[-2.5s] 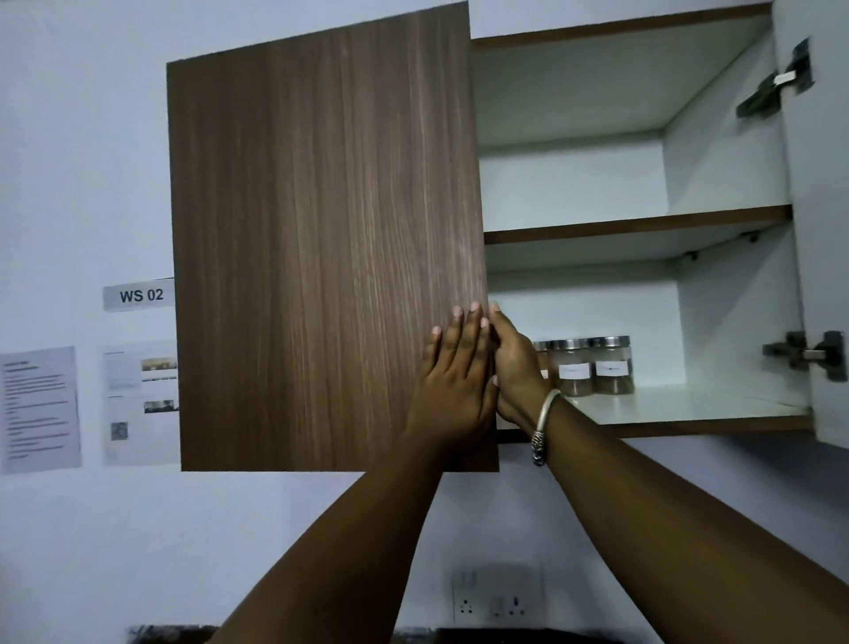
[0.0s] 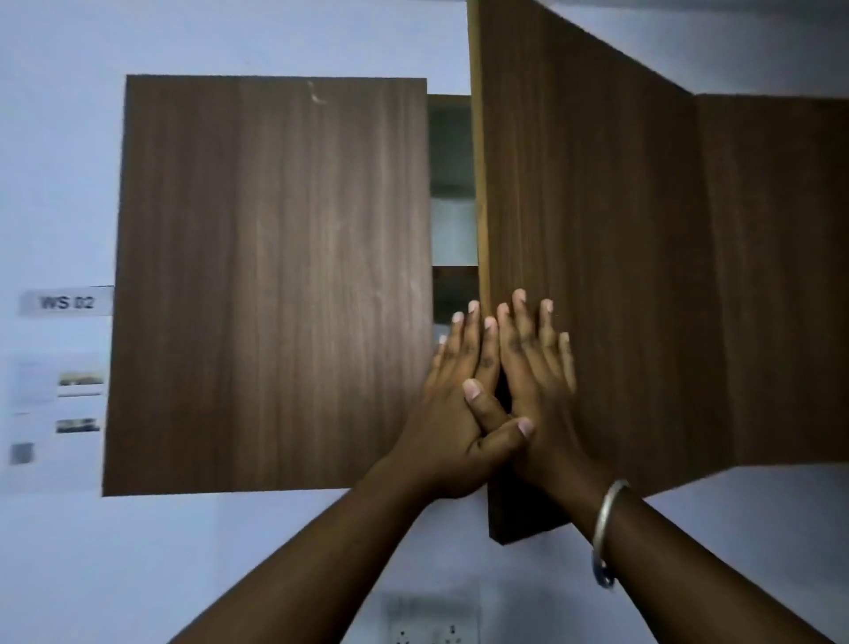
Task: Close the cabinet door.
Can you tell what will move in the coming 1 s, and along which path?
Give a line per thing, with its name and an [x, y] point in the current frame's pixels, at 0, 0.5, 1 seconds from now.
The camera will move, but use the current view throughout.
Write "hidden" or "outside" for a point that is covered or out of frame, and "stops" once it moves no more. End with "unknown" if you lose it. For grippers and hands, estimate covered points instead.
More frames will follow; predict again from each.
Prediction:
brown wooden cabinet door with a white scuff: [272, 284] [277, 278] [284, 271]

